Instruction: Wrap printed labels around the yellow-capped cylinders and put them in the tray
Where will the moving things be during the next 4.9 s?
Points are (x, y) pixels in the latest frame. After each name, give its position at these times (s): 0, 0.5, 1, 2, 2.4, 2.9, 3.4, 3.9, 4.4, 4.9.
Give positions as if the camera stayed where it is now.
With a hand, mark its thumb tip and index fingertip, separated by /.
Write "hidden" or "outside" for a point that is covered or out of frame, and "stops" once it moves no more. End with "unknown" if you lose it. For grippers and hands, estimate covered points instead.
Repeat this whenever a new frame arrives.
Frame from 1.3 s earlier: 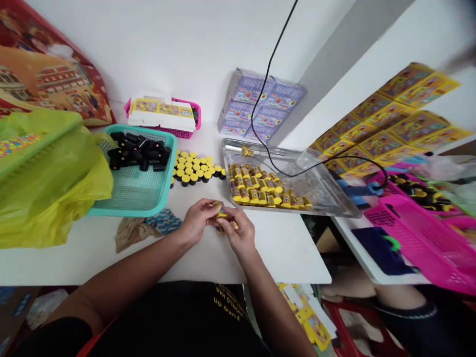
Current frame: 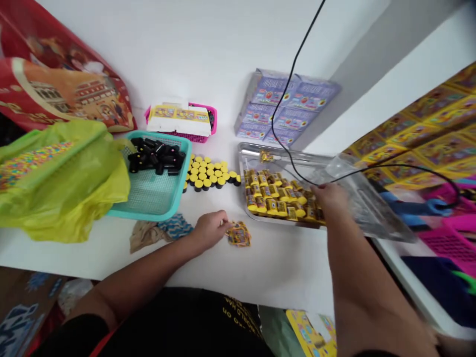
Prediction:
yellow-capped cylinder: hidden hidden hidden hidden hidden (220, 183) (231, 214) (233, 218) (233, 217) (233, 225)
printed label: hidden hidden hidden (238, 228) (218, 211) (210, 201) (221, 217) (224, 220) (224, 223) (220, 231)
left hand: (232, 222)/(225, 227) (171, 237)/(172, 239) (179, 240)/(181, 235) (234, 232)/(232, 231) (220, 208)/(219, 213) (216, 203)/(206, 207) (228, 222)/(218, 220) (229, 228)/(221, 221) (228, 224)/(224, 221) (229, 222)/(222, 225)
right hand: (311, 181)/(319, 189) (178, 245)/(181, 229) (200, 240)/(201, 229) (242, 236)/(244, 227) (225, 206)/(226, 210) (216, 185)/(219, 179) (235, 214)/(241, 208) (234, 216)/(241, 212) (229, 217)/(238, 214) (233, 224)/(235, 221)

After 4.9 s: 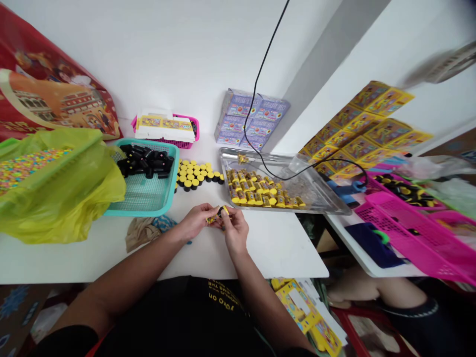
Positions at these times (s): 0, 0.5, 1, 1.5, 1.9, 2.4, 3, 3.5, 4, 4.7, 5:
printed label: (213, 219) (213, 222) (214, 223) (213, 224) (214, 216) (215, 215) (215, 214) (216, 210) stops
right hand: (223, 211)/(224, 210) (220, 218)/(220, 214) (221, 221)/(222, 215) (219, 223)/(222, 215) (217, 220)/(220, 210) (218, 222)/(220, 209) (217, 223)/(220, 210) (220, 220)/(221, 209) (219, 220)/(215, 214) stops

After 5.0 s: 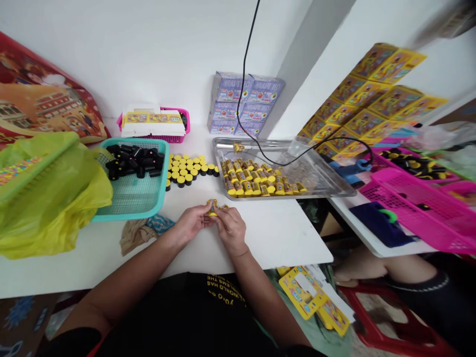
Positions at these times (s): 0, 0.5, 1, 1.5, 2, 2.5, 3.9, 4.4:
left hand: (213, 203)/(213, 209) (212, 202)/(211, 207) (213, 203)/(211, 207) (214, 205)/(217, 210) (215, 204)/(214, 211) (213, 204)/(213, 207) (214, 211)/(206, 216) (215, 217)/(214, 217)
right hand: (214, 217)/(212, 209) (213, 217)/(211, 209) (216, 215)/(214, 209) (218, 216)/(215, 212) (216, 216)/(213, 210) (217, 216)/(213, 212) (249, 198)/(252, 204) (236, 212)/(237, 216)

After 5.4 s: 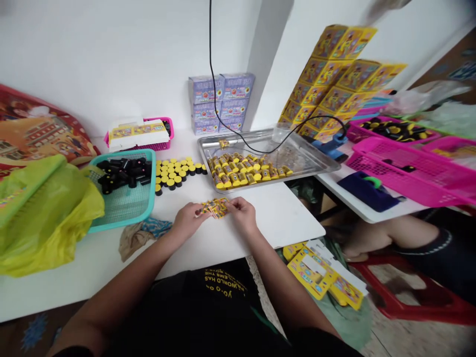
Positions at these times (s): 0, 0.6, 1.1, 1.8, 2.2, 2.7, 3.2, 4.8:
yellow-capped cylinder: hidden hidden (178, 182) (192, 214) (190, 213) (192, 220) (195, 220) (199, 217)
printed label: (208, 208) (190, 204) (177, 217) (187, 222) (188, 228) (188, 229) (191, 230) (199, 210)
left hand: (208, 214)/(205, 210) (191, 201)/(189, 210) (182, 217)/(173, 223) (192, 226)/(187, 224) (191, 223)/(190, 222) (191, 217)/(193, 221) (192, 217)/(195, 221) (198, 213)/(204, 205)
right hand: (226, 201)/(230, 207) (198, 190)/(200, 193) (177, 184)/(177, 179) (191, 210)/(194, 207) (187, 211)/(196, 209) (191, 221)/(202, 217) (195, 222)/(198, 216) unknown

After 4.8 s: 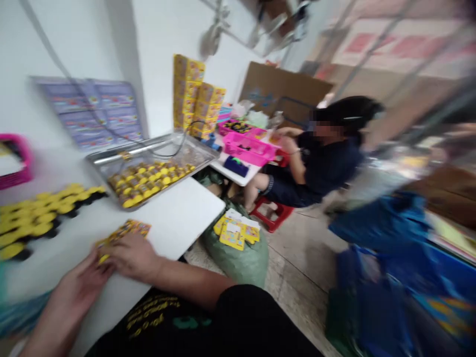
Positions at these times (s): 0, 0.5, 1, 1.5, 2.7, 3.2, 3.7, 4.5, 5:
yellow-capped cylinder: (104, 255) (100, 253) (89, 262) (95, 261) (99, 259) (95, 260) (97, 258) stops
printed label: (103, 247) (96, 248) (85, 258) (91, 256) (95, 256) stops
left hand: (101, 251)/(108, 237) (96, 242)/(102, 245) (89, 248)/(94, 250) (96, 249)/(98, 252) (97, 252)/(102, 253) (91, 250)/(100, 256) (94, 254)/(98, 254) (94, 252)/(98, 254) (101, 253)/(108, 255)

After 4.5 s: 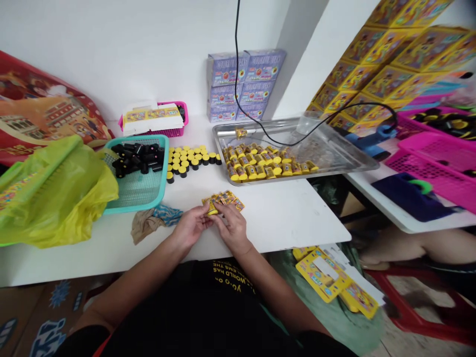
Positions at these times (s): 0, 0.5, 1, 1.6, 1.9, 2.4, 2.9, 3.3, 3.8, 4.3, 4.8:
yellow-capped cylinder: (211, 208) (213, 210) (210, 209) (261, 150) (247, 140) hidden hidden hidden hidden hidden hidden
printed label: (210, 204) (211, 206) (207, 206) (260, 150) (246, 140) hidden hidden hidden hidden hidden hidden
printed label: hidden hidden hidden hidden hidden hidden hidden hidden (246, 197) (236, 202) (219, 207)
left hand: (211, 203)/(211, 205) (213, 206)/(216, 211) (213, 206)/(211, 208) (200, 204)/(203, 206) (200, 202)/(204, 205) (198, 209)/(195, 211) (230, 199)/(226, 197) (225, 194)/(224, 194) (191, 214)/(189, 209) (193, 219)/(191, 217) (219, 203)/(211, 211)
right hand: (212, 216)/(212, 205) (217, 214)/(214, 210) (211, 217)/(211, 210) (253, 150)/(258, 147) (244, 143)/(248, 139) (242, 162)/(244, 166) (246, 197)/(246, 202) (232, 203)/(238, 202) (243, 197)/(243, 198) (237, 196)/(239, 205) (225, 200)/(223, 205)

